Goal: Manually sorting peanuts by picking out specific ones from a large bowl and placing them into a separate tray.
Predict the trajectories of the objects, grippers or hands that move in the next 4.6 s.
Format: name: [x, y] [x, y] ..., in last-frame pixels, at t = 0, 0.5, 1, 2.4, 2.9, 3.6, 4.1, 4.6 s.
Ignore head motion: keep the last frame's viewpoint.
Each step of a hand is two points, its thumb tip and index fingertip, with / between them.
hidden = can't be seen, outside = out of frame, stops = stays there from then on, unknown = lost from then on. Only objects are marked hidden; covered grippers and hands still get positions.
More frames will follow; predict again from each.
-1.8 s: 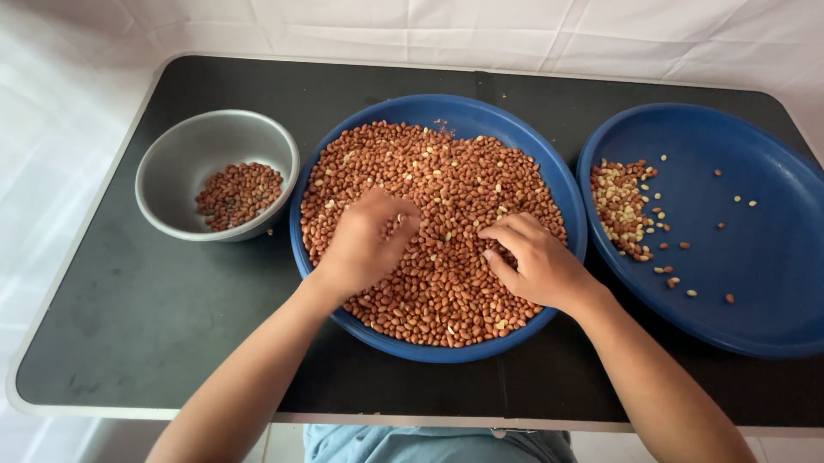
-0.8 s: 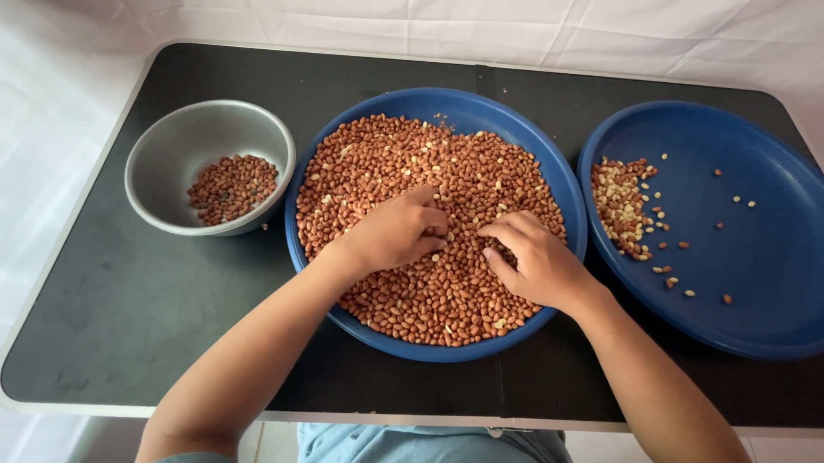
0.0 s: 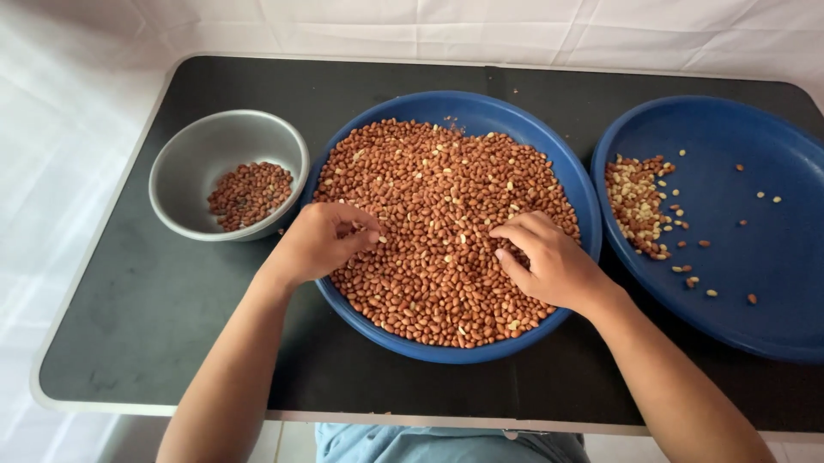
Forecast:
left hand: [379, 234]/[380, 229] [393, 229]/[390, 226] [307, 163]/[399, 195] [413, 243]/[415, 239] [425, 263]/[430, 252] [390, 206]/[401, 228] [458, 238]/[450, 234] [413, 174]/[421, 191]

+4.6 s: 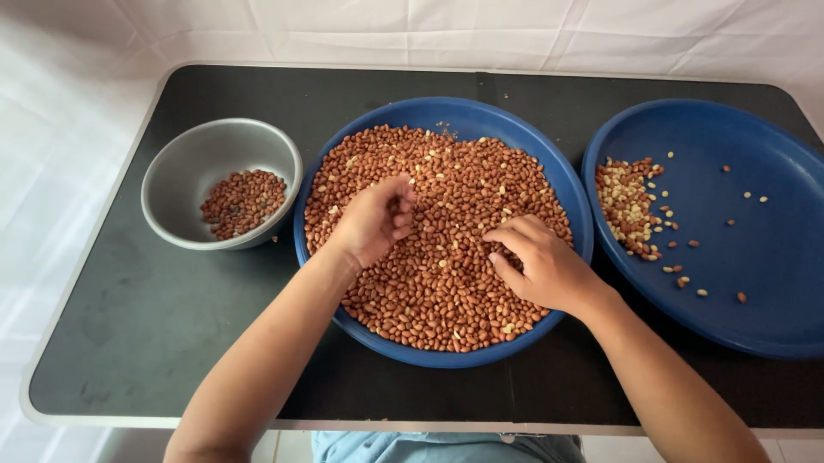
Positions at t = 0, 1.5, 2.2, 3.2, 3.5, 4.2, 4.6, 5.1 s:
small bunch of dark peanuts: [393, 207] hidden [326, 196] hidden hidden [369, 248] hidden hidden
left hand: [405, 178]/[413, 195] [450, 245]/[454, 240] [320, 181]/[332, 181] [387, 240]/[401, 239] [390, 253]/[407, 249] [393, 257]/[405, 253] [277, 153]/[275, 168] [257, 124]/[187, 97]

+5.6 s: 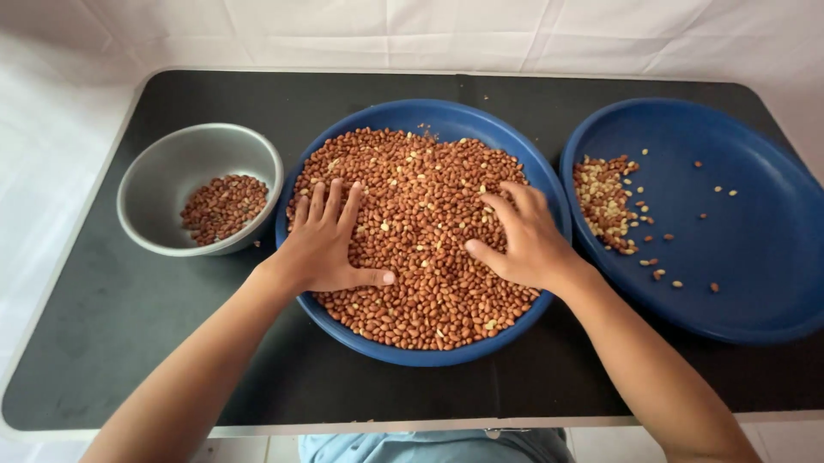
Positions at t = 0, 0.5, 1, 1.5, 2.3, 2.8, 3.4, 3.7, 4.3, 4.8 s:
handful of red peanuts: hidden hidden [468, 216] [478, 205] [483, 196] hidden hidden hidden hidden hidden
small bunch of pale peanuts: hidden hidden hidden hidden hidden hidden hidden hidden [504, 247] [524, 190]
left hand: [395, 290]/[358, 186] [399, 255]/[411, 169] [388, 212]/[406, 175] [419, 202]/[403, 168] [376, 210]/[394, 175] [397, 202]/[404, 189] [371, 209]/[397, 183] [375, 211]/[397, 187] [376, 210]/[395, 191] [407, 219]/[401, 187]
right hand: [471, 246]/[485, 199] [454, 241]/[456, 180] [470, 216]/[452, 200] [504, 198]/[464, 168] [474, 207]/[463, 189] [475, 200]/[478, 188] [507, 270]/[495, 259] [494, 272]/[494, 262] [495, 254]/[496, 257] [521, 174]/[511, 165]

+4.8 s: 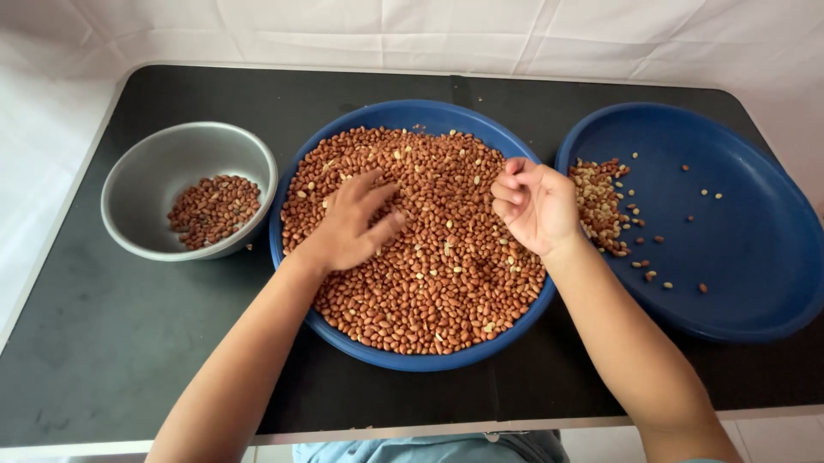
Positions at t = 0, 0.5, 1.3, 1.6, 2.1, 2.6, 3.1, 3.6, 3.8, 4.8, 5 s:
small bunch of pale peanuts: [521, 193] hidden hidden hidden hidden hidden hidden hidden hidden hidden [488, 237]
left hand: [405, 222]/[398, 189] [378, 235]/[391, 190] [380, 232]/[385, 187] [381, 235]/[386, 190] [378, 233]/[385, 189] [379, 224]/[388, 188] [373, 203]/[387, 190] stops
right hand: [519, 177]/[509, 168] [514, 245]/[499, 232] [523, 214]/[532, 219] [506, 256]/[504, 246] [531, 214]/[522, 217] [463, 309]/[450, 287] [476, 235]/[466, 212] [455, 240]/[446, 229] [453, 244]/[441, 234] [486, 202]/[479, 203] [471, 208]/[456, 211]

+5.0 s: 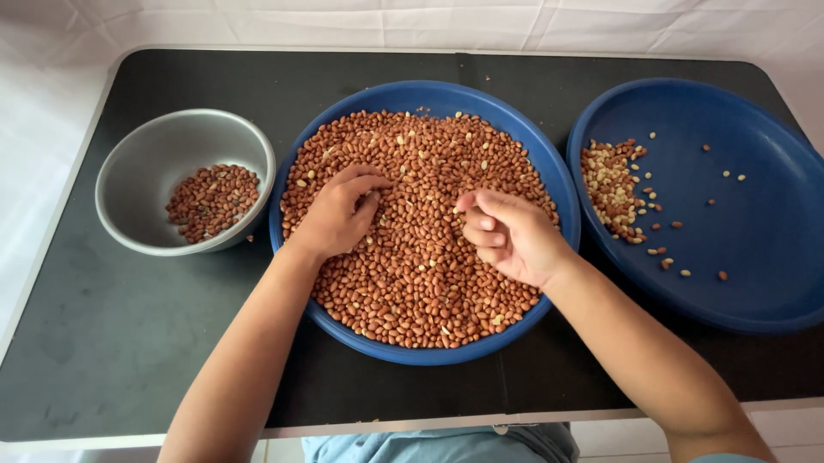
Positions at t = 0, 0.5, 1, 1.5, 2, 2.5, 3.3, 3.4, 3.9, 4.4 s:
small bunch of pale peanuts: [497, 229] [503, 252] hidden hidden hidden [518, 209] hidden hidden hidden hidden
right hand: [479, 198]/[464, 202] [485, 275]/[480, 270] [502, 321]/[496, 323] [497, 320]/[508, 325] [481, 331]/[501, 335] [512, 209]/[508, 209] [474, 223]/[463, 204] [471, 219]/[458, 200] [465, 220]/[459, 210] [452, 268]/[433, 256]

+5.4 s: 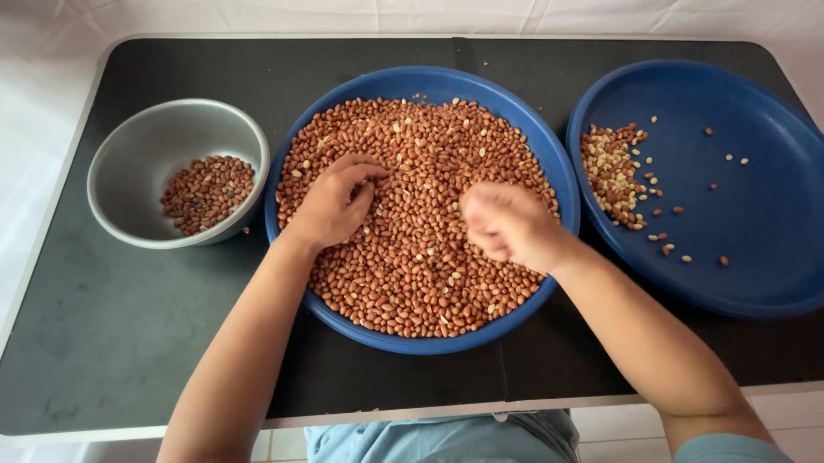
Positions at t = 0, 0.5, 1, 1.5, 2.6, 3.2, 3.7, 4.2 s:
small bunch of pale peanuts: hidden hidden hidden [529, 192] hidden [629, 151] hidden hidden
left hand: [369, 182]/[387, 171] [369, 181]/[388, 169] [370, 182]/[388, 171] [370, 182]/[387, 170] [370, 180]/[389, 168] [385, 182]/[390, 174] [425, 263]/[390, 156] [435, 261]/[406, 153]
right hand: [473, 208]/[473, 221] [439, 299]/[431, 298] [433, 294]/[424, 294] [518, 171]/[511, 181] [469, 260]/[473, 259] [653, 110]/[656, 75] [496, 262]/[492, 163] [457, 265]/[465, 147]

